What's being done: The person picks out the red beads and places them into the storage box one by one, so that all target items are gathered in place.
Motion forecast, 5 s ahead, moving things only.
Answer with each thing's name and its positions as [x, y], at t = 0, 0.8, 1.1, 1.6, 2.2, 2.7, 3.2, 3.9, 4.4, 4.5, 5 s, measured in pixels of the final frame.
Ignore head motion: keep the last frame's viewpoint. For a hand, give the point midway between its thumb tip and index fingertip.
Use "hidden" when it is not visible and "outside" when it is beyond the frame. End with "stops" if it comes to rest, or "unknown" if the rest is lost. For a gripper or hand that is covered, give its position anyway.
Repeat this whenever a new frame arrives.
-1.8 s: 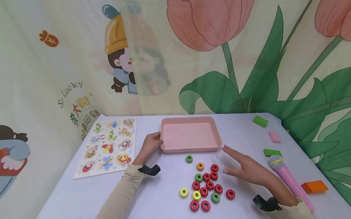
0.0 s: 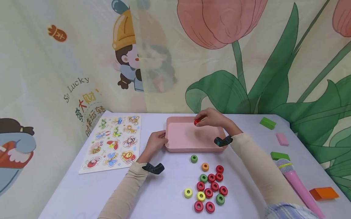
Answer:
red ring bead: [219, 169] [219, 169] [219, 169] [219, 169] [219, 169] [219, 169] [219, 169] [221, 168] [221, 166] [222, 163] [210, 139]
right hand: [195, 123] [193, 126] [193, 127] [193, 127] [199, 127] [211, 142] [217, 162] [218, 169] [219, 168] [219, 165] [210, 140]

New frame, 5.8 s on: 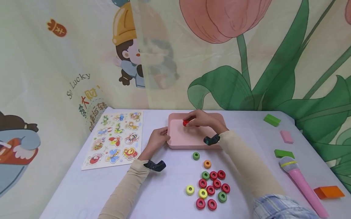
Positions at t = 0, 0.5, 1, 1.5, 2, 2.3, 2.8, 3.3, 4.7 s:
red ring bead: [221, 175] [221, 175] [221, 175] [221, 175] [221, 175] [221, 175] [221, 175] [221, 175] [219, 149]
right hand: [184, 123] [183, 126] [183, 127] [183, 124] [191, 126] [200, 136] [211, 154] [219, 171] [217, 150]

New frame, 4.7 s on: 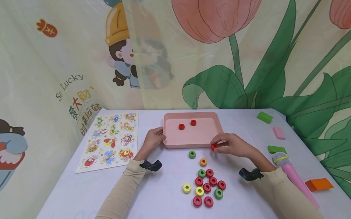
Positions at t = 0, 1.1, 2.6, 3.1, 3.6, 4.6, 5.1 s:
red ring bead: [214, 147] [203, 119] [201, 122] stops
right hand: [212, 148] [201, 119] [199, 122] [199, 119] [206, 125] [217, 176] [219, 188]

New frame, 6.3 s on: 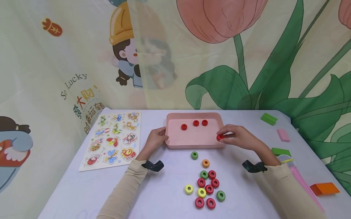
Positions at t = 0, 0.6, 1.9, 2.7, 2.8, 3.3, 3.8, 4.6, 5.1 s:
red ring bead: [220, 137] [206, 123] [203, 124] [204, 127] stops
right hand: [218, 138] [205, 124] [201, 124] [201, 129] [201, 129] [202, 127] [207, 138] [208, 176] [208, 177]

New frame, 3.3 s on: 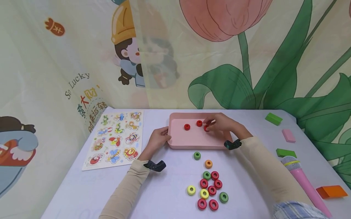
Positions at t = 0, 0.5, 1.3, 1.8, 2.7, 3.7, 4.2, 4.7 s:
red ring bead: [214, 176] [214, 176] [215, 175] [214, 176] [204, 133] [196, 130] stops
right hand: [204, 127] [210, 138] [211, 177] [211, 178] [203, 134] [194, 131] stops

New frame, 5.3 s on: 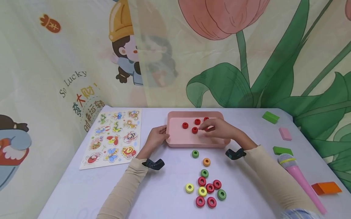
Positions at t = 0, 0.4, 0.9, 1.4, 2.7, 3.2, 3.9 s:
red ring bead: [217, 184] [217, 184] [217, 184] [218, 183] [193, 118] [191, 119] [189, 120]
right hand: [201, 133] [213, 159] [212, 186] [213, 185] [191, 119] [187, 120] [186, 122]

